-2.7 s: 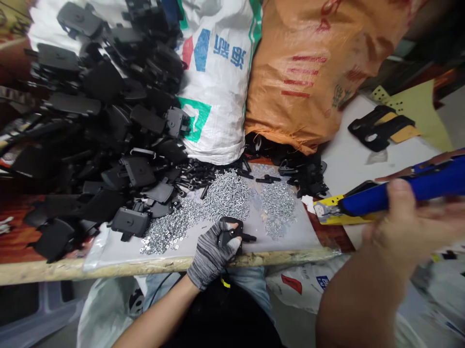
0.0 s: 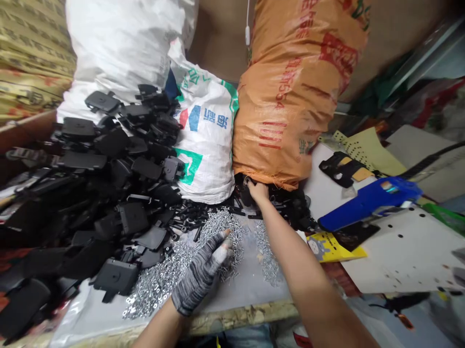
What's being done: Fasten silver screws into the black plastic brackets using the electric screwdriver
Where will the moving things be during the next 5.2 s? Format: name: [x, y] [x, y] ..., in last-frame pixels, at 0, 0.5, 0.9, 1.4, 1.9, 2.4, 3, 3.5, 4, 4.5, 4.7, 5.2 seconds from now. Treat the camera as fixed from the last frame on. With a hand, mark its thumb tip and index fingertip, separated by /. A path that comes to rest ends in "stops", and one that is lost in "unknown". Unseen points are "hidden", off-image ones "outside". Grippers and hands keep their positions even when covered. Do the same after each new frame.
black plastic bracket: [220, 253] [224, 286] [227, 315] [217, 313] [213, 313] [203, 312] [187, 296] [203, 287] [203, 280] [205, 294] [202, 306] [199, 310]
black plastic clamp plate: [248, 191] [265, 308] [251, 334] [240, 338] [235, 327] [221, 323] [208, 298] [220, 291] [220, 282] [228, 294] [229, 312] [228, 329]
left hand: [226, 244]/[226, 230] [230, 271]/[231, 269] [242, 324]/[236, 319] [224, 308]/[223, 306] [222, 303]/[221, 302] [209, 298]/[208, 301] [191, 294]/[190, 293] [206, 291]/[203, 286] [209, 284]/[207, 262] [215, 301]/[213, 276] [216, 318]/[215, 291] [210, 315]/[210, 296]
right hand: [245, 179]/[248, 181] [246, 270]/[237, 252] [242, 280]/[231, 263] [237, 289]/[224, 270] [234, 278]/[220, 261] [218, 281]/[209, 282] [221, 256]/[215, 256] [229, 253]/[226, 251] [216, 271]/[208, 270] [218, 292]/[212, 280] [214, 310]/[209, 298] [211, 312]/[205, 306]

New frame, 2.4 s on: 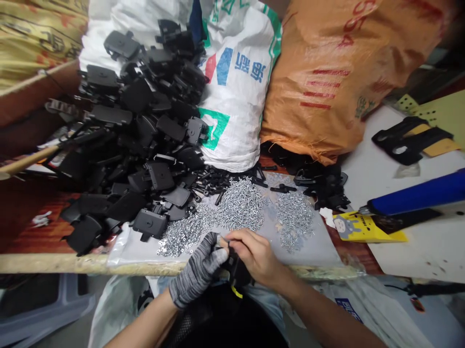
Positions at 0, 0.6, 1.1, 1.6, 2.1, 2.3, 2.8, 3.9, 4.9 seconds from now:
blue electric screwdriver: [421, 195] [421, 195] [421, 195] [421, 195] [421, 195] [421, 195] [421, 195] [421, 195] [379, 186]
black plastic bracket: [224, 257] [210, 243] [225, 238] [224, 233] [226, 244] [223, 253] [220, 255] [206, 236] [243, 240]
black plastic clamp plate: [240, 268] [229, 248] [242, 243] [241, 236] [249, 246] [249, 260] [248, 272] [235, 232] [266, 252]
left hand: [230, 247]/[227, 250] [214, 242]/[212, 242] [229, 241]/[224, 237] [230, 237]/[228, 219] [236, 250]/[234, 231] [236, 263]/[234, 243] [232, 260]/[230, 246] [210, 235]/[214, 225] [257, 241]/[247, 238]
right hand: [239, 235]/[229, 235] [239, 216]/[234, 216] [251, 213]/[248, 211] [238, 226]/[231, 224] [239, 243]/[235, 233] [235, 257]/[232, 246] [232, 257]/[227, 252] [224, 225]/[220, 231] [303, 191]/[318, 170]

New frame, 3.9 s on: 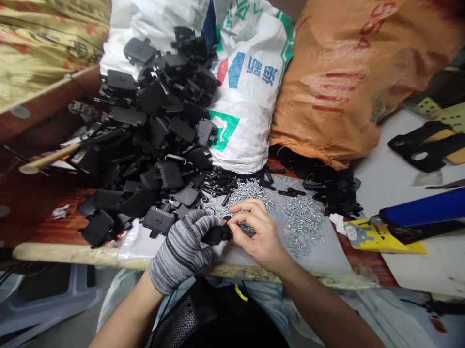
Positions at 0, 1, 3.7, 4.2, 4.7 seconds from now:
blue electric screwdriver: [429, 208] [401, 190] [410, 239] stops
smartphone: [425, 231] [425, 231] [425, 231] [428, 213] [439, 217]
black plastic bracket: [215, 234] [250, 241] hidden hidden hidden
black plastic clamp plate: [243, 232] [274, 254] hidden hidden hidden
left hand: [219, 234]/[223, 223] [264, 243]/[254, 239] unknown
right hand: [233, 224]/[229, 230] [316, 194]/[332, 172] outside [463, 210]/[441, 203] outside

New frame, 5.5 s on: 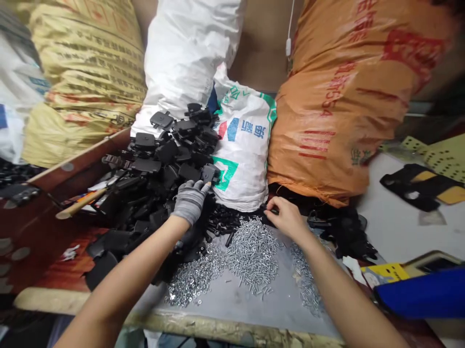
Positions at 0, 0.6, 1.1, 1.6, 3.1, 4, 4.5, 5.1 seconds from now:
blue electric screwdriver: [425, 295] [425, 295] [425, 295] [425, 295] [394, 223] [352, 263] [334, 259] [357, 244]
black plastic bracket: [206, 196] [235, 231] [247, 250] [249, 277] [265, 285] [260, 284] [258, 284] [264, 281]
small black plastic rod: [273, 210] [251, 239] [260, 266] [268, 292] [282, 297] hidden hidden [284, 298]
left hand: [201, 197]/[208, 187] [226, 224]/[224, 215] [248, 268]/[236, 242] [260, 289]/[258, 273] [271, 297]/[267, 283] [272, 298]/[268, 286] [269, 294]/[268, 284] [273, 288]/[256, 261]
right hand: [268, 212]/[268, 211] [249, 238]/[242, 227] [260, 260]/[253, 248] [276, 285]/[265, 277] [325, 230]/[337, 218] [283, 268]/[297, 247] [275, 274]/[282, 253] [300, 249]/[305, 236]

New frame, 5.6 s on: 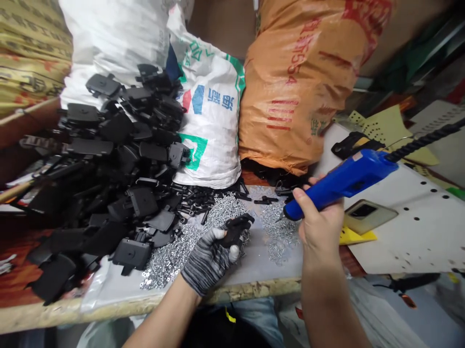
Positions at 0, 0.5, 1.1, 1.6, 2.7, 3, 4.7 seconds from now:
blue electric screwdriver: [340, 184] [392, 185] stops
black plastic bracket: [236, 230] [231, 237] [228, 227] [235, 271] [219, 250] [222, 252] [186, 258]
black plastic clamp plate: hidden [255, 190] [263, 256] [249, 296] [238, 250] [244, 251] [212, 250]
left hand: [225, 234]/[238, 219] [238, 232]/[241, 222] [224, 224]/[226, 217] [241, 264]/[241, 272] [227, 254]/[221, 244] [232, 258]/[226, 245] [185, 260]/[191, 251]
right hand: [298, 189]/[324, 178] [257, 173]/[256, 175] [247, 224]/[252, 237] [244, 261]/[233, 251] [246, 232]/[241, 235] [230, 248]/[222, 236] [204, 244]/[201, 249]

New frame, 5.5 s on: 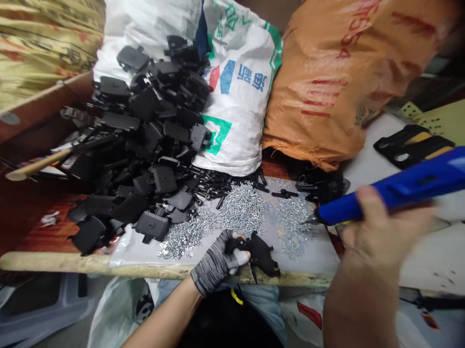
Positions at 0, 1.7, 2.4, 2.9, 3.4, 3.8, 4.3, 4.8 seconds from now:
blue electric screwdriver: [396, 190] [374, 206] [374, 206] [374, 206] [374, 206] [374, 206] [374, 206] [401, 210]
black plastic bracket: [153, 225] [153, 225] [148, 219] [222, 220] [222, 232] [236, 237] [241, 243] [245, 243]
small black plastic rod: hidden [273, 191] [259, 209] [257, 222] [255, 238] [253, 251] [257, 251] [261, 251]
left hand: [252, 252]/[242, 247] [131, 301]/[120, 306] [154, 215]/[145, 200] [219, 227]/[213, 210] [232, 244]/[218, 220] [247, 250]/[247, 237] [252, 251]/[252, 244] [250, 251]/[249, 240]
right hand: [341, 189]/[365, 179] [270, 191]/[267, 190] [255, 211]/[249, 199] [240, 230]/[231, 211] [241, 238]/[235, 218] [273, 248]/[263, 245] [255, 249]/[246, 249] [327, 209]/[340, 195]

